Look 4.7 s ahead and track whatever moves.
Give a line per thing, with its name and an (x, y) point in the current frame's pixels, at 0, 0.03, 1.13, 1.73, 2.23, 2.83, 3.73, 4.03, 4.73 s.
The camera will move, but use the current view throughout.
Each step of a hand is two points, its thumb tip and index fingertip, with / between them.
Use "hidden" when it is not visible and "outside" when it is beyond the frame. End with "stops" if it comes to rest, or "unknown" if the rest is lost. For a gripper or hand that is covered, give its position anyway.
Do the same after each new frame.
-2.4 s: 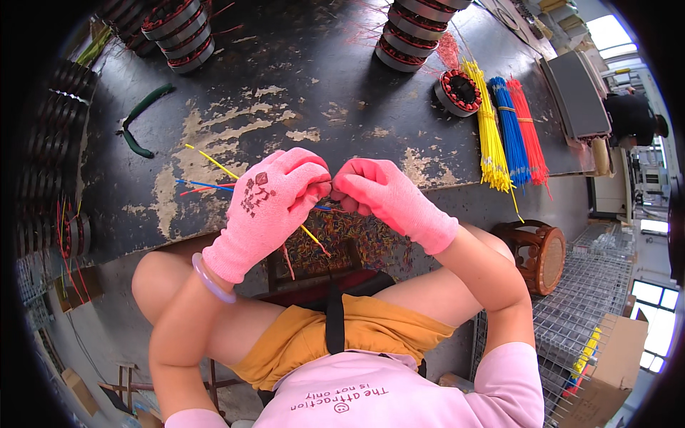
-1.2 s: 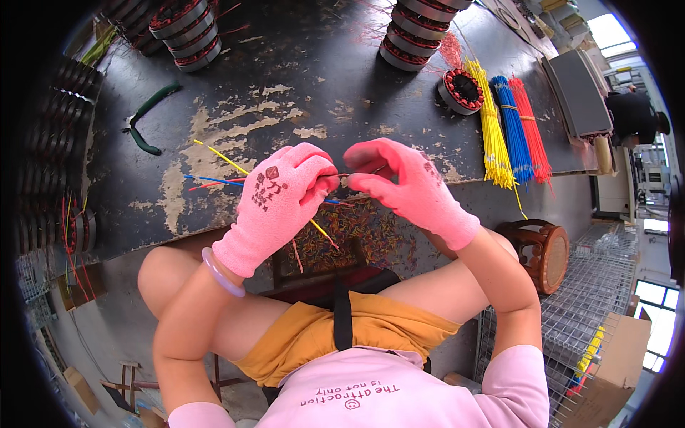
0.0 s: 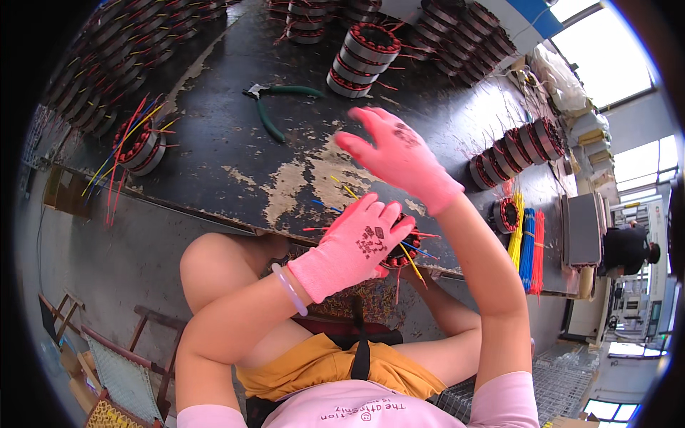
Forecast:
stator with colored leads attached: (396, 243) (394, 241) (379, 204) (381, 204) (380, 202) (381, 206) (379, 203) (378, 203) (373, 195)
green-handled cutting pliers: (270, 101) (270, 101) (444, 245) (440, 239) (440, 234) (443, 249) (442, 249) (442, 240) (438, 241)
left hand: (376, 272)/(407, 220) (379, 272)/(408, 221) (357, 233)/(392, 183) (362, 234)/(396, 182) (357, 232)/(391, 181) (364, 236)/(392, 181) (366, 228)/(382, 172) (365, 228)/(382, 172) (371, 220)/(364, 162)
right hand: (340, 140)/(357, 118) (319, 134)/(342, 107) (446, 255)/(417, 261) (446, 245)/(411, 257) (443, 238)/(413, 254) (445, 257)/(417, 268) (445, 256)/(415, 268) (443, 246)/(418, 259) (444, 243)/(409, 262)

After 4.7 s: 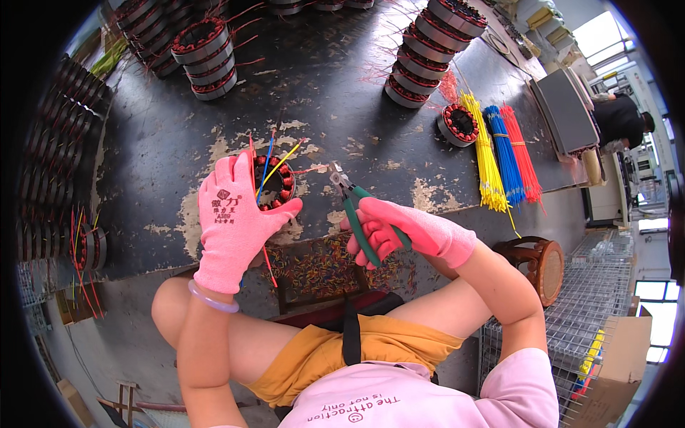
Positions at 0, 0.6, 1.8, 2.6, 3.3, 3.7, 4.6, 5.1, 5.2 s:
stator with colored leads attached: (268, 183) (262, 186) (207, 218) (85, 246) (74, 251) stops
green-handled cutting pliers: (354, 199) (369, 186) (178, 138) stops
stator with red windings: (458, 125) (458, 125) (458, 125) (458, 125) (458, 125) (446, 138) (337, 188) (316, 219) (311, 226)
yellow lead wire: hidden hidden hidden hidden hidden hidden (500, 187) (247, 175) (351, 241)
left hand: (288, 204)/(249, 153) (282, 211)/(245, 154) (225, 247)/(186, 181) (91, 248)/(61, 217) (70, 245)/(37, 220) (298, 204)/(299, 147) (346, 216)/(350, 175) (348, 246)/(376, 217) (333, 245)/(358, 220)
right hand: (364, 198)/(347, 229) (372, 187)/(362, 207) (319, 120)/(318, 88) (330, 108)/(330, 82) (387, 147)/(390, 125) (425, 167)/(435, 153) (510, 222)/(510, 223) (381, 244)/(373, 242) (370, 244)/(364, 242)

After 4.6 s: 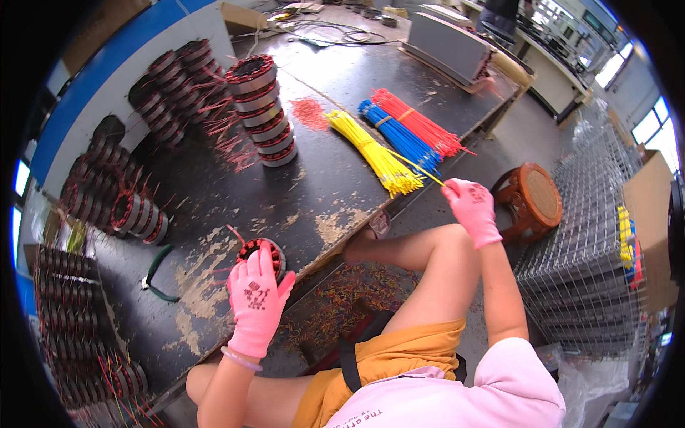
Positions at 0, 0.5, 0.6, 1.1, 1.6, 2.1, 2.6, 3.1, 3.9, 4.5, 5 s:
stator with red windings: (261, 262) (251, 293) (249, 300) (249, 300) (249, 300) (249, 300) (249, 300) hidden hidden hidden hidden
yellow lead wire: (413, 166) (189, 288) (277, 296) (249, 252) (241, 293) (247, 291) (245, 295) (247, 299) stops
left hand: (287, 277)/(267, 247) (270, 304)/(262, 278) (264, 307)/(262, 283) (243, 275)/(239, 263) (248, 273)/(244, 264) (255, 274)/(250, 254) (258, 275)/(256, 265) (264, 279)/(261, 270) (271, 279)/(269, 274) stops
right hand: (442, 189)/(445, 188) (289, 291)/(292, 291) (280, 295)/(282, 295) (275, 255)/(272, 245) (286, 287)/(287, 283) (268, 268)/(269, 273) (282, 265)/(274, 259) (274, 261)/(269, 259) (284, 272)/(286, 277) (278, 266)/(283, 258) (284, 269)/(286, 264)

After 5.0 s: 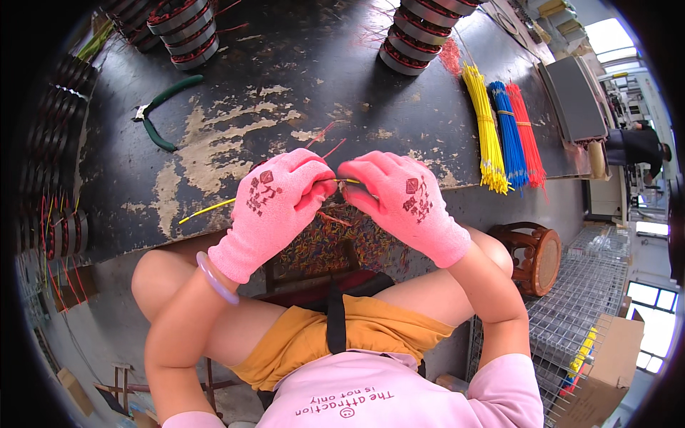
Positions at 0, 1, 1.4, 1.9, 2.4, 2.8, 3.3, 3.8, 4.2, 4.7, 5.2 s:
blue lead wire: hidden hidden hidden hidden hidden hidden (528, 170) (267, 177) (267, 173) (250, 183) (259, 188)
left hand: (321, 188)/(324, 178) (318, 190)/(324, 180) (319, 190)/(324, 181) (319, 188)/(323, 181) (299, 171)/(309, 153) (297, 171)/(302, 154) (294, 167)/(300, 141) (297, 178)/(312, 150) (300, 169)/(310, 145) (319, 184)/(323, 170) (328, 185)/(325, 174)
right hand: (349, 184)/(350, 179) (349, 185)/(351, 178) (345, 191)/(355, 180) (360, 173)/(362, 174) (334, 186)/(352, 196) (419, 157)/(420, 169) (533, 195)/(525, 209) (348, 163)/(352, 164) (337, 178)/(336, 172) (347, 179)/(342, 169) (343, 170)/(342, 159)

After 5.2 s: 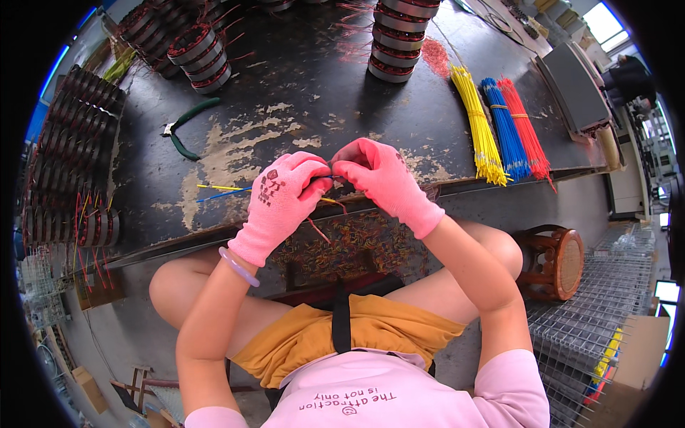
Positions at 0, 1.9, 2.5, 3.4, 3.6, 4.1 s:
blue lead wire: (265, 187) (267, 186) (274, 186) (281, 186) (281, 183) (273, 183)
left hand: (325, 184)/(322, 174) (325, 187)/(325, 177) (321, 184)/(322, 174) (339, 181)/(337, 174) (338, 184)/(338, 176) (333, 183)/(335, 170)
right hand: (336, 169)/(336, 161) (339, 177)/(338, 189) (345, 186)/(341, 164) (353, 167)/(349, 180) (359, 182)/(364, 171) (359, 175)/(365, 167)

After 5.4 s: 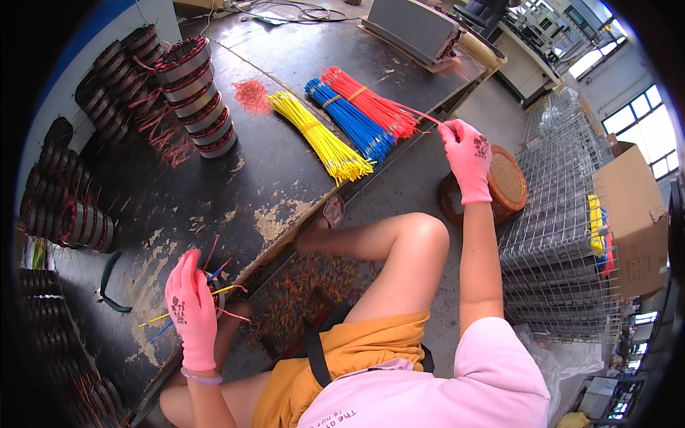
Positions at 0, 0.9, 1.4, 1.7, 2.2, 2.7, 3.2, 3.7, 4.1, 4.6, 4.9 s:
red lead wire: (407, 108) (378, 101) (274, 184) (172, 301) (188, 303) (182, 310) stops
left hand: (198, 276)/(194, 255) (199, 274)/(195, 253) (206, 263)/(183, 237) (192, 280)/(183, 264) (203, 275)/(195, 259) (207, 274)/(205, 265) (222, 277)/(216, 270) stops
right hand: (438, 127)/(441, 132) (402, 116)/(402, 108) (343, 134)/(338, 138) (235, 226)/(240, 230) (223, 261)/(219, 258) (220, 260)/(215, 257) (217, 256)/(217, 255) (231, 268)/(231, 269) (222, 262)/(226, 260) (237, 271)/(234, 264) (234, 266)/(234, 261)

